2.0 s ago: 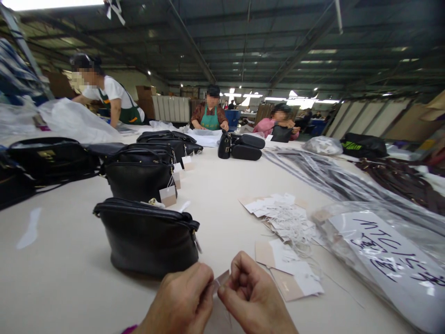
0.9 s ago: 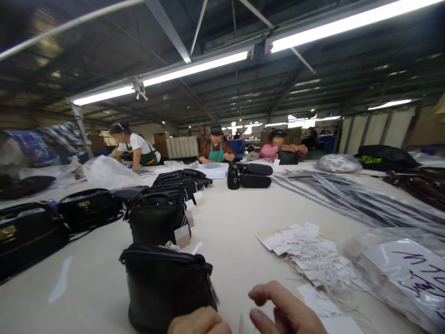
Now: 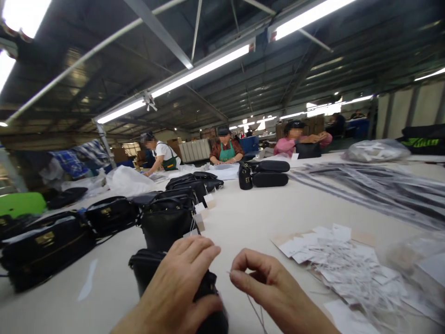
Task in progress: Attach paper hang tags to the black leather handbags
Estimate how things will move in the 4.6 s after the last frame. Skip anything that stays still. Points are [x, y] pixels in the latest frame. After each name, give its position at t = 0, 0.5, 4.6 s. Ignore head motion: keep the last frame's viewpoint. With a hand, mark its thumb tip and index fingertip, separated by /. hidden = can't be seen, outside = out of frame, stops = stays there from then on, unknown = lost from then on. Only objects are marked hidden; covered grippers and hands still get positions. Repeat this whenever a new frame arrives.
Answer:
black leather handbag: [167, 283] [172, 292] [173, 292]
left hand: [214, 287]/[224, 266] [204, 289]/[213, 288] [207, 304]/[218, 311]
right hand: [228, 274]/[236, 286] [224, 299]/[222, 305] [224, 305]/[211, 302]

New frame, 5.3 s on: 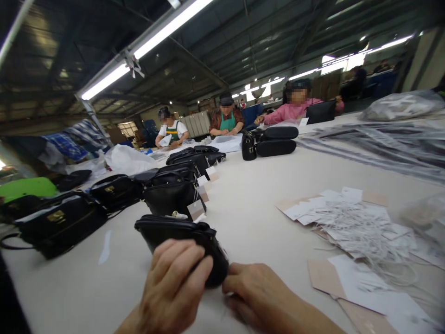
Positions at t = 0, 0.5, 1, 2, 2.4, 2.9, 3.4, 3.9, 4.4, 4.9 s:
black leather handbag: [182, 249] [182, 249] [183, 244] [183, 242] [184, 244] [183, 245] [180, 242] [176, 247] [164, 253] [163, 250]
pinkish paper hang tag with string: [226, 314] [235, 301] hidden hidden hidden hidden hidden [236, 261] [233, 264] [239, 263]
left hand: [201, 265]/[215, 259] [215, 293]/[218, 309] [224, 259]/[223, 250] [204, 243]/[211, 248] [202, 243]/[210, 250] [202, 245]/[211, 252] [203, 249]/[210, 260] [210, 246]/[218, 245] [218, 244]/[226, 257] [231, 246]/[234, 256]
right hand: [235, 302]/[231, 308] [230, 277]/[222, 283] [234, 271]/[233, 272] [221, 253]/[224, 257] [217, 257]/[219, 260] [217, 252]/[217, 256] [212, 244]/[214, 243] [225, 225]/[233, 236] [241, 209]/[234, 222] [262, 193]/[239, 208]

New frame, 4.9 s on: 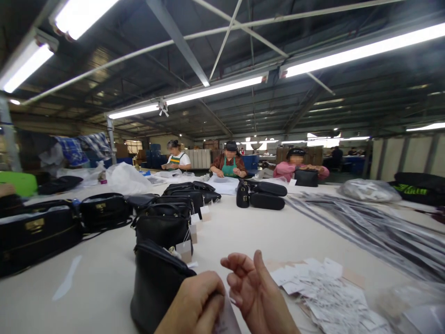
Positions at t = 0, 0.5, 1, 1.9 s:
pinkish paper hang tag with string: [226, 320] [227, 313] [214, 323] hidden
left hand: [221, 298]/[222, 310] [227, 290]/[220, 300] [219, 287]/[218, 306] [216, 298]/[215, 318]
right hand: [254, 248]/[233, 258] [227, 275]/[225, 283] [228, 280]/[228, 288] [225, 290]/[222, 300]

